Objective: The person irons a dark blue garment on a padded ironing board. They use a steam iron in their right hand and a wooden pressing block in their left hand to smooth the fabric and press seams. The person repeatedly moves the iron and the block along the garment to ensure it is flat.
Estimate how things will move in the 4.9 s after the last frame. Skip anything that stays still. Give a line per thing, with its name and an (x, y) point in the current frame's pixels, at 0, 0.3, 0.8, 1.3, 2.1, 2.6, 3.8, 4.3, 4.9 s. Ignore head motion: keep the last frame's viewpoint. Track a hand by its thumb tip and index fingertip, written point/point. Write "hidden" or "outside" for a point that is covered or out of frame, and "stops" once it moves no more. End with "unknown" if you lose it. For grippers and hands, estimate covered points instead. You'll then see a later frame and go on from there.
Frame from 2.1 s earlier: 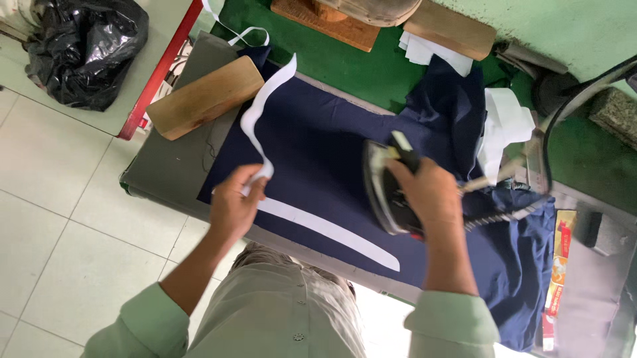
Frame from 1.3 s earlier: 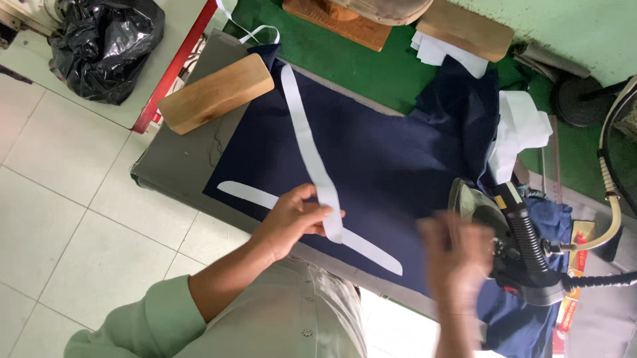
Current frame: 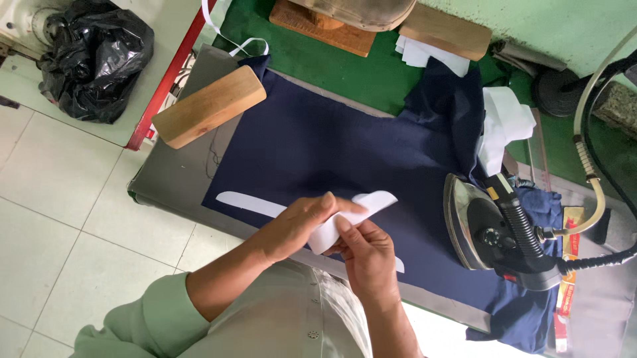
steam iron: (496, 229) (496, 229) (496, 229) (496, 229) (496, 229) (496, 229) (496, 229) (496, 229) (458, 248)
white interfacing strip: (333, 227) (339, 230) (371, 214) (359, 190) (316, 196) (311, 197) (320, 199) (314, 198) (314, 198)
left hand: (330, 196)/(367, 214) (327, 252)/(336, 239) (316, 223)/(331, 185) (360, 195)/(365, 194) (242, 170)/(233, 171) (316, 224)/(314, 189) (333, 237)/(341, 205) stops
right hand: (343, 222)/(335, 227) (363, 217)/(353, 218) (403, 218)/(396, 215) (360, 227)/(376, 178) (379, 231)/(387, 242) (377, 229)/(389, 248) (334, 243)/(357, 216) (422, 229)/(466, 217) (459, 245)/(465, 248)

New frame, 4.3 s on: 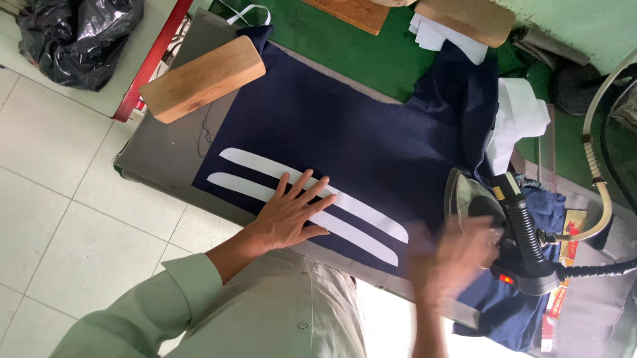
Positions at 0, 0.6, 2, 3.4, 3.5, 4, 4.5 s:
steam iron: (500, 229) (455, 245) (361, 211) (406, 239) (408, 240) (404, 240) (394, 233)
left hand: (326, 233)/(335, 195) (327, 232)/(335, 195) (269, 182)/(247, 150) (300, 193)/(292, 157) stops
right hand: (420, 225)/(467, 215) (457, 242)/(463, 245) (340, 217)/(353, 199) (395, 229)/(408, 232) (396, 232)/(412, 234) (391, 239)/(411, 239) (380, 233)/(399, 231)

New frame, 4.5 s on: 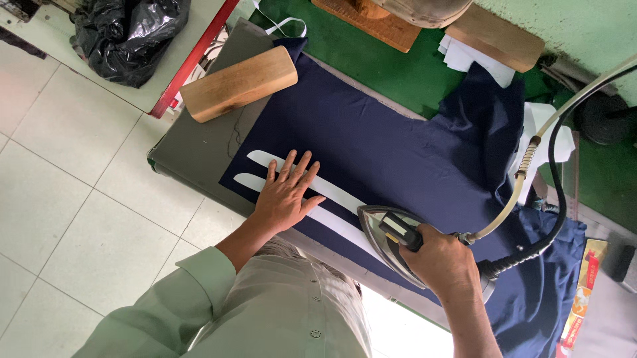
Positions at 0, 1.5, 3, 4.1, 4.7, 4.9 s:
steam iron: (413, 247) (406, 244) (416, 244) (364, 207) (334, 199) (345, 204)
left hand: (323, 199)/(318, 164) (322, 199)/(318, 163) (317, 197)/(309, 160) (285, 184)/(273, 152) stops
right hand: (401, 245)/(420, 246) (396, 246)/(410, 242) (409, 249)/(424, 237) (345, 210)/(360, 197) (302, 200)/(331, 190) (315, 203)/(343, 198)

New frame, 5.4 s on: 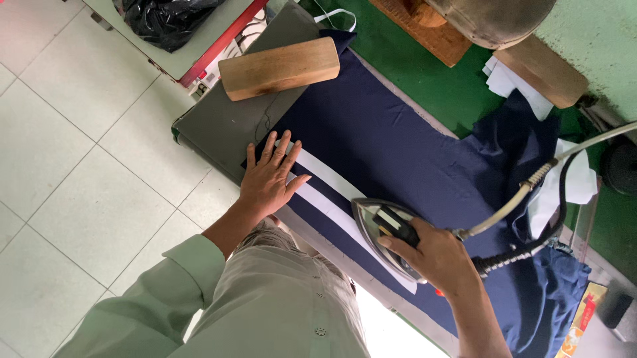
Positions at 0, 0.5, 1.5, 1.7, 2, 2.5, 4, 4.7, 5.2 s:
steam iron: (406, 242) (426, 261) (370, 205) (366, 200) (359, 195) (348, 187) (310, 155) stops
left hand: (308, 179)/(299, 142) (308, 178)/(299, 142) (306, 174)/(296, 140) (306, 174)/(296, 140) (306, 173)/(295, 140) (288, 166)/(282, 138) (264, 161)/(251, 132) (255, 151)/(258, 132) (261, 148)/(263, 124)
right hand: (384, 239)/(408, 235) (408, 266)/(433, 261) (342, 201)/(368, 198) (338, 195)/(364, 191) (331, 190)/(358, 184) (318, 181)/(345, 175) (272, 146)/(298, 144) (268, 143)/(297, 145) (276, 146)/(303, 144)

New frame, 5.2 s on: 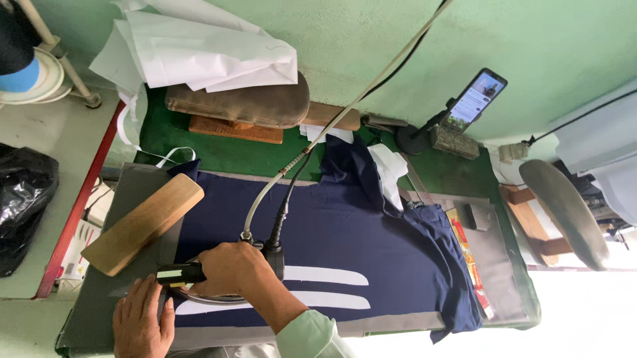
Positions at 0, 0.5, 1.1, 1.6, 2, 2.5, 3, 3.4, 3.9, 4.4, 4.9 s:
steam iron: (223, 276) (223, 276) (227, 280) (234, 279) (237, 278) (236, 277) (230, 274) (225, 270) (220, 276) (219, 274) (217, 266)
left hand: (168, 301)/(157, 280) (166, 299)/(155, 279) (154, 304)/(145, 283) (157, 305)/(147, 293) (155, 310)/(147, 291) (156, 315)/(149, 291) (165, 306)/(143, 283) (167, 306)/(148, 281) (166, 309)/(144, 288) (167, 308)/(147, 285) (168, 306)/(151, 284)
right hand: (186, 292)/(207, 273) (183, 292)/(206, 270) (187, 289)/(210, 278) (202, 287)/(214, 282) (209, 288)/(218, 282) (208, 287)/(216, 282) (205, 283)/(216, 274) (191, 278)/(203, 271) (193, 280)/(211, 279) (187, 289)/(202, 269) (185, 272)/(205, 255)

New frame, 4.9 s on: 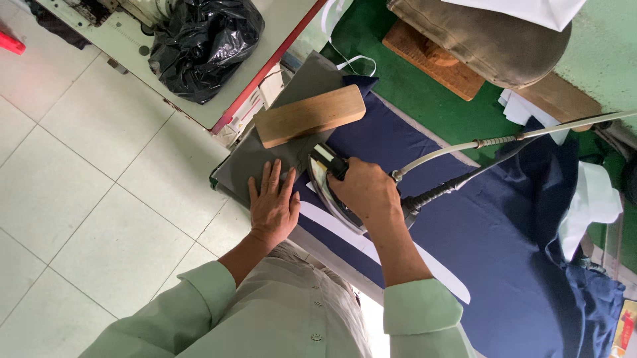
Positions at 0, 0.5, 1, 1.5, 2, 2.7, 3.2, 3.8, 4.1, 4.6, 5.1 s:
steam iron: (356, 191) (350, 196) (332, 193) (329, 191) (329, 191) (329, 190) (329, 190) (329, 190) (330, 190) (325, 206) (313, 196)
left hand: (296, 195)/(293, 169) (295, 194)/(292, 170) (297, 214)/(281, 184) (296, 215)/(280, 185) (289, 217)/(287, 199) (294, 219)/(291, 205) (294, 218)/(290, 205) (295, 220)/(291, 209) (299, 221)/(286, 194) (288, 215)/(279, 189) (283, 191)/(285, 168)
right hand: (331, 179)/(349, 173) (325, 181)/(344, 181) (304, 178)/(324, 174) (299, 176)/(320, 171) (302, 178)/(321, 171) (301, 177)/(321, 173) (301, 180)/(320, 172) (301, 179)/(319, 173) (299, 178)/(322, 173) (308, 171)/(316, 191) (316, 153)/(317, 182)

